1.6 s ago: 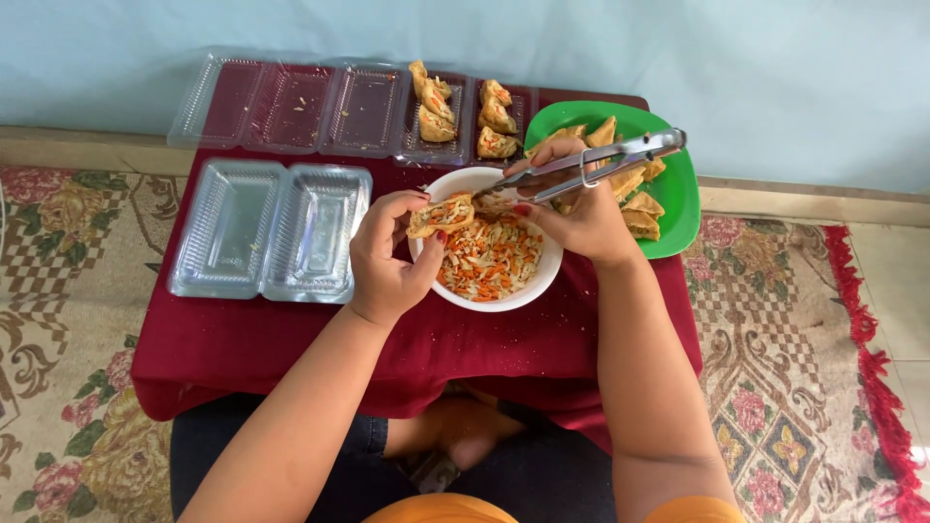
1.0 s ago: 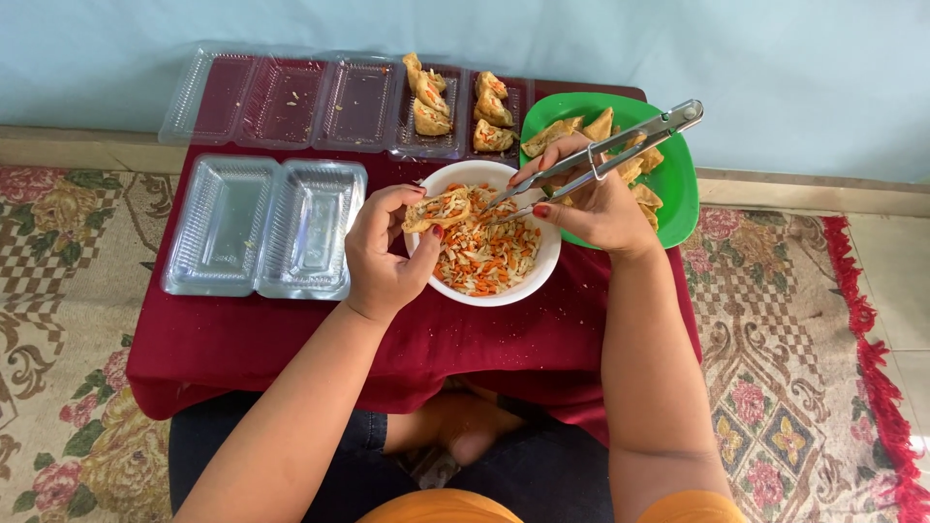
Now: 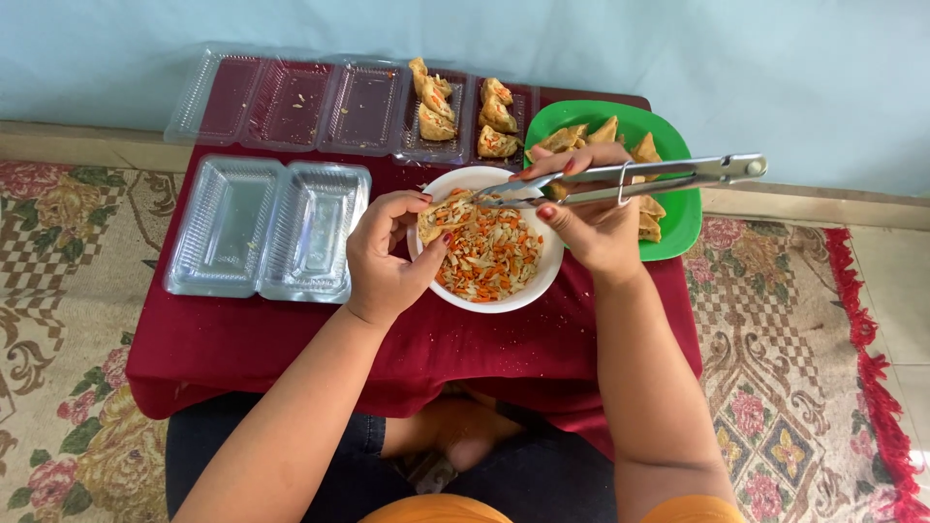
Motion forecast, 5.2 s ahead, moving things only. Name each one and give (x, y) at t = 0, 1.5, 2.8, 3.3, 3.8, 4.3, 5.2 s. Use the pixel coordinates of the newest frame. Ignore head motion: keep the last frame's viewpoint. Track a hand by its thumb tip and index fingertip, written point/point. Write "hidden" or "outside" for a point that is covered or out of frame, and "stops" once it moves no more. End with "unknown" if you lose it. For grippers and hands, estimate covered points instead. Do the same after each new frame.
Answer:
metal tongs: (622, 180) (604, 195) (605, 183) (598, 184) (595, 181) (637, 177) (630, 168)
left hand: (441, 234)/(420, 209) (436, 234)/(429, 208) (441, 232)/(428, 210) (441, 232)/(427, 208) (442, 232)/(426, 210) (442, 233)/(427, 209) (441, 231)/(445, 214)
right hand: (531, 207)/(572, 170) (518, 219)/(557, 181) (534, 226)/(550, 184) (525, 225)/(542, 184) (522, 219)/(541, 186) (552, 199)/(590, 163) (551, 202)/(584, 161)

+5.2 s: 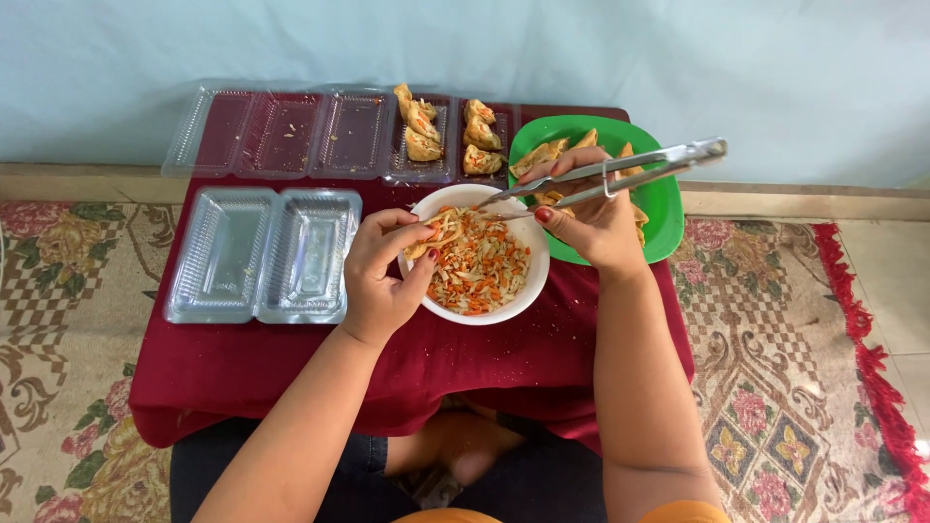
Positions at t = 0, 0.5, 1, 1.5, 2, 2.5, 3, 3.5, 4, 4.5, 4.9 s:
metal tongs: (603, 177) (589, 185) (573, 189) (574, 191) (561, 207) (571, 200) (596, 199) (586, 203) (568, 209) (597, 193) (594, 189)
left hand: (428, 246)/(430, 231) (427, 246)/(428, 227) (429, 248)/(419, 223) (429, 247)/(415, 222) (429, 248)/(413, 222) (429, 249)/(413, 222) (428, 249)/(413, 221) (427, 249)/(413, 221) (428, 248)/(414, 224) (426, 248)/(430, 228) (427, 250)/(427, 239)
right hand: (531, 213)/(560, 173) (526, 222)/(548, 182) (505, 229)/(521, 193) (512, 225)/(530, 189) (498, 235)/(511, 211) (503, 229)/(521, 204) (521, 228)/(550, 192) (518, 234)/(545, 192) (495, 242)/(522, 200) (529, 214)/(559, 176) (528, 213)/(554, 176)

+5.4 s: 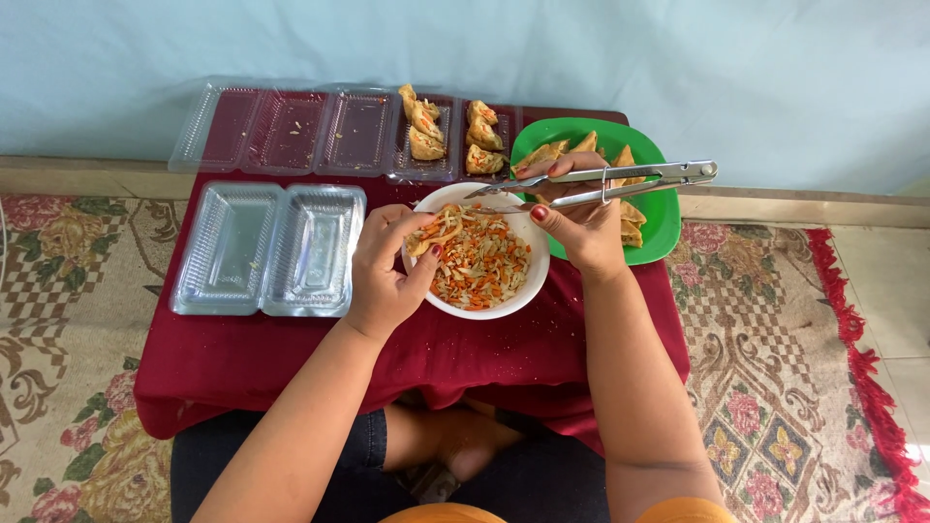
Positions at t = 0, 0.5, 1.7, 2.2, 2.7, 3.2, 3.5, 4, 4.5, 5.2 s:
metal tongs: (596, 185) (601, 184) (542, 142) (517, 169) (527, 164) (502, 180) (516, 163) (508, 152) (496, 166) (498, 161)
fried tofu pocket with vegetable filling: (434, 231) (439, 231) (434, 211) stops
left hand: (429, 242)/(432, 219) (433, 245)/(440, 225) (433, 232)/(444, 162) (440, 229)/(436, 167) (439, 226)/(434, 170) (440, 223)/(434, 169) (440, 222)/(430, 167) (442, 221)/(433, 170) (440, 221)/(431, 169) (438, 225)/(415, 204)
right hand: (530, 204)/(557, 171) (536, 200)/(561, 170) (485, 185)/(472, 145) (471, 195)/(454, 168) (488, 165)/(458, 160) (469, 195)/(443, 173) (466, 182)/(446, 161) (466, 181)/(446, 151) (466, 181)/(441, 161) (457, 184)/(442, 158)

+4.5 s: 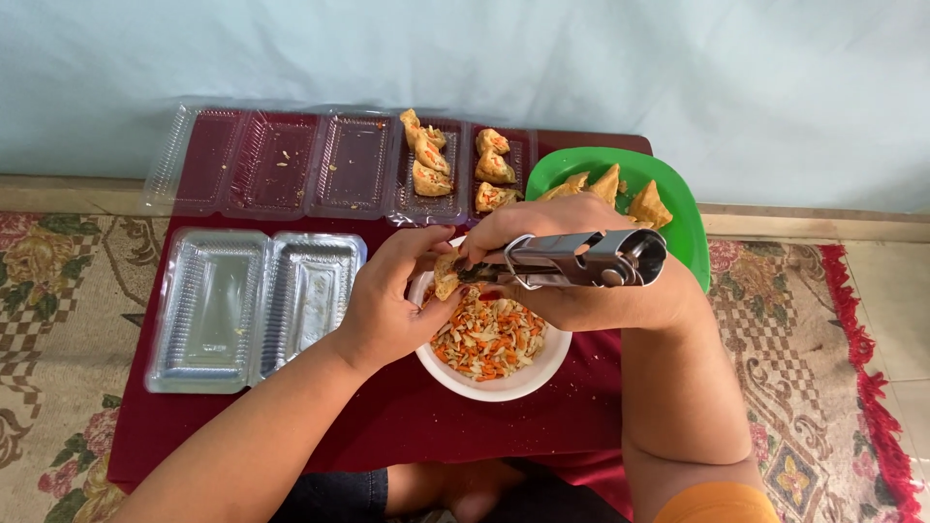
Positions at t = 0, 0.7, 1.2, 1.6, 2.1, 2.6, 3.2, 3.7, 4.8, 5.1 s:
metal tongs: (532, 261) (536, 259) (573, 249) (569, 247) (574, 236) (558, 237) (542, 265) (540, 265) (593, 218) (558, 234)
left hand: (456, 286)/(448, 234) (453, 288)/(429, 272) (455, 286)/(460, 268) (456, 285)/(448, 265) (456, 288)/(450, 275) (455, 286)/(453, 274) (459, 287)/(448, 262) (458, 286)/(451, 260) stops
right hand: (495, 275)/(468, 256) (486, 281)/(470, 256) (504, 272)/(494, 243) (513, 274)/(501, 241) (521, 273)/(510, 235) (517, 272)/(498, 239) (521, 276)/(495, 255) (509, 277)/(489, 263) (525, 261)/(529, 228) (522, 261)/(503, 238)

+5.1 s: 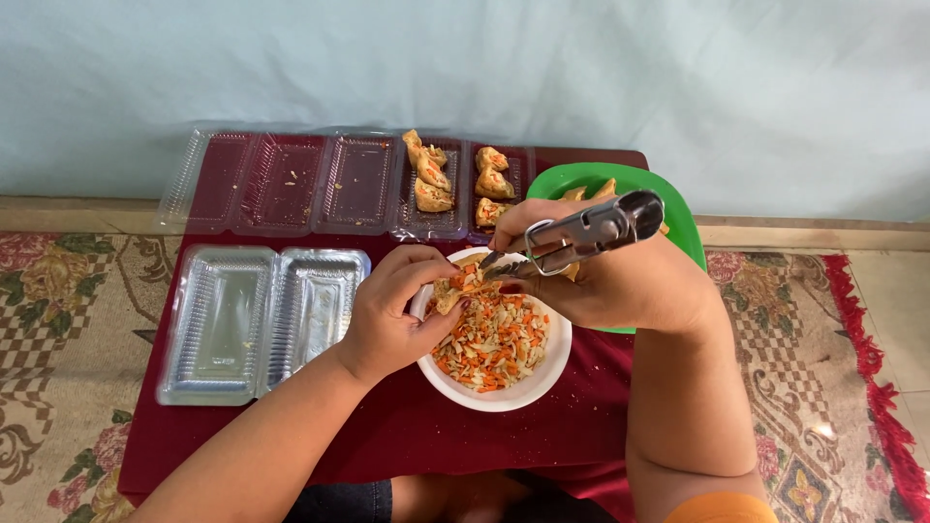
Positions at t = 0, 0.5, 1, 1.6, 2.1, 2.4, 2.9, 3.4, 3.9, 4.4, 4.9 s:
metal tongs: (552, 247) (558, 259) (555, 256) (563, 258) (539, 273) (597, 264) (502, 281) (548, 279) (508, 292) (620, 248) (603, 259)
fried tofu pocket with vegetable filling: (456, 283) (456, 283) (456, 284) (454, 285) (451, 291) (456, 276) (444, 263) (454, 267) (453, 269) (461, 280) (460, 280)
left hand: (456, 299)/(454, 269) (456, 300)/(452, 269) (455, 301)/(452, 268) (456, 300)/(452, 268) (459, 305)/(452, 269) (455, 293)/(446, 261) (443, 284)/(429, 252) (446, 285)/(436, 253) (449, 286)/(438, 254) (455, 296)/(452, 265) (454, 298)/(451, 264)
right hand: (519, 273)/(500, 251) (519, 274)/(496, 257) (514, 281)/(498, 262) (504, 291)/(491, 256) (484, 303)/(469, 271) (516, 303)/(506, 257) (501, 311)/(469, 288) (529, 312)/(486, 281) (501, 319)/(474, 312) (534, 280)/(536, 245) (531, 291)/(517, 252)

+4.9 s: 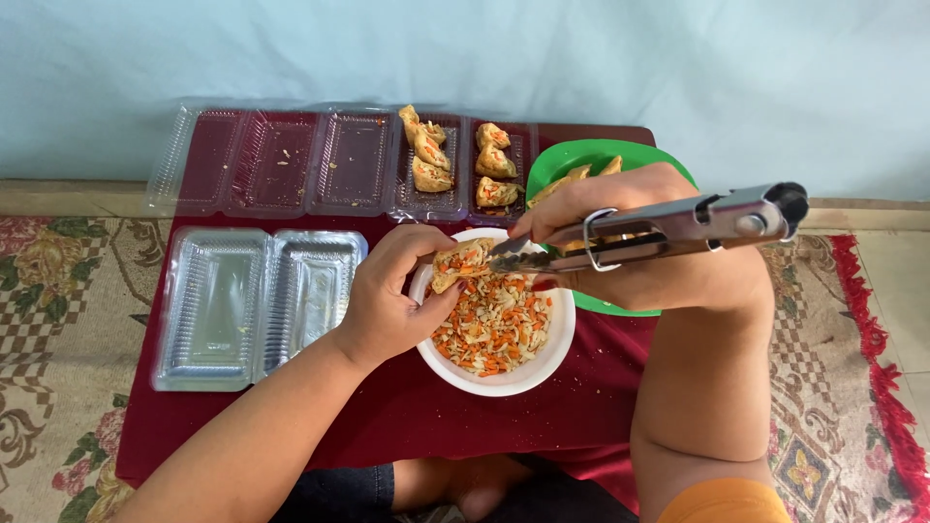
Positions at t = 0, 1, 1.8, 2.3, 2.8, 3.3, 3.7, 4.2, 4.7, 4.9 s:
metal tongs: (613, 240) (478, 283) (574, 233) (605, 232) (612, 220) (587, 229) (579, 247) (618, 247) (598, 229) (636, 230)
left hand: (454, 281)/(451, 247) (449, 268)/(440, 238) (459, 290)/(455, 253) (459, 289)/(458, 248) (456, 289)/(463, 248) (456, 288)/(457, 249) (458, 287)/(456, 249) (457, 288)/(456, 257) (457, 290)/(444, 265) (454, 286)/(436, 273)
right hand: (536, 275)/(521, 233) (501, 302)/(482, 307) (500, 281)/(498, 234) (518, 285)/(515, 234) (528, 273)/(521, 223) (510, 279)/(509, 227) (510, 283)/(494, 239) (528, 279)/(511, 239) (516, 278)/(510, 224) (540, 281)/(537, 226)

